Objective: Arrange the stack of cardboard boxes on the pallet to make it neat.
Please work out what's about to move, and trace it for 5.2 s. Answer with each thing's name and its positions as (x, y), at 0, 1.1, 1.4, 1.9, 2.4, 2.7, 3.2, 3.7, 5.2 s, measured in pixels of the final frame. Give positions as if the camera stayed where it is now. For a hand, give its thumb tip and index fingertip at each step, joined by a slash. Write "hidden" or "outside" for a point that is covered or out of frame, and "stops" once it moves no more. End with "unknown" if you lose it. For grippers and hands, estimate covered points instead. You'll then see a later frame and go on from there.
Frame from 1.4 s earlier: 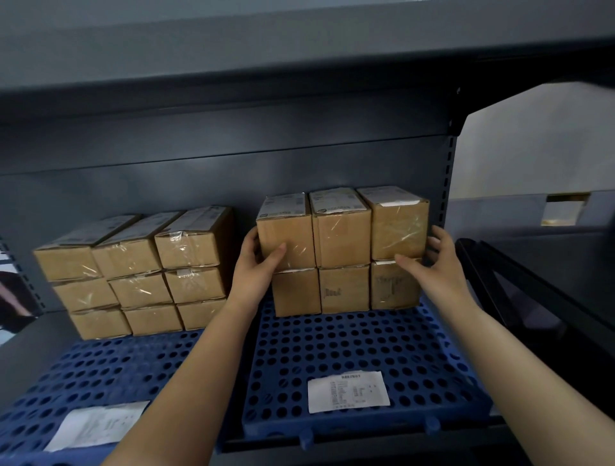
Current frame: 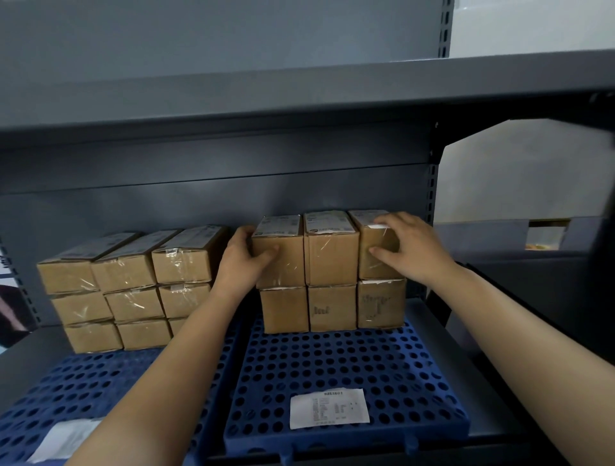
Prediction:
large cardboard box with white label: (379, 246) (388, 245) (386, 245) (378, 246) (376, 247) (376, 249) (377, 249) (378, 247) (335, 247)
large cardboard box: (280, 253) (279, 253) (278, 253) (274, 255) (273, 253) (273, 253) (275, 254) (275, 254) (261, 253)
small taped cardboard box: (77, 269) (77, 269) (77, 269) (77, 269) (77, 269) (77, 269) (77, 269) (77, 269) (58, 265)
left hand: (277, 244)/(259, 226) (271, 254)/(251, 221) (265, 267)/(237, 239) (264, 264)/(244, 242) (257, 239)/(247, 228) (253, 232)/(248, 227) (253, 233)/(251, 230) (260, 235)/(249, 227) (65, 257)/(65, 241)
right hand: (368, 246)/(371, 218) (387, 230)/(421, 208) (402, 226)/(403, 227) (389, 217)/(390, 218) (387, 213)/(391, 210) (379, 217)/(391, 210) (380, 217)/(391, 209) (386, 214)/(398, 205) (162, 257)/(175, 231)

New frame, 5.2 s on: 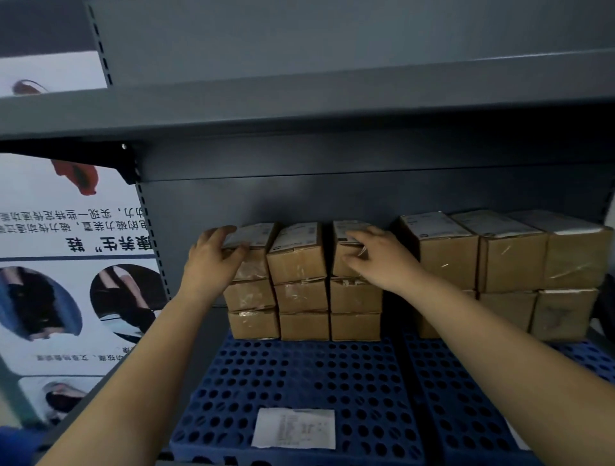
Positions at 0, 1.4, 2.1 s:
left hand: (249, 246)/(238, 230) (263, 252)/(258, 230) (264, 252)/(260, 227)

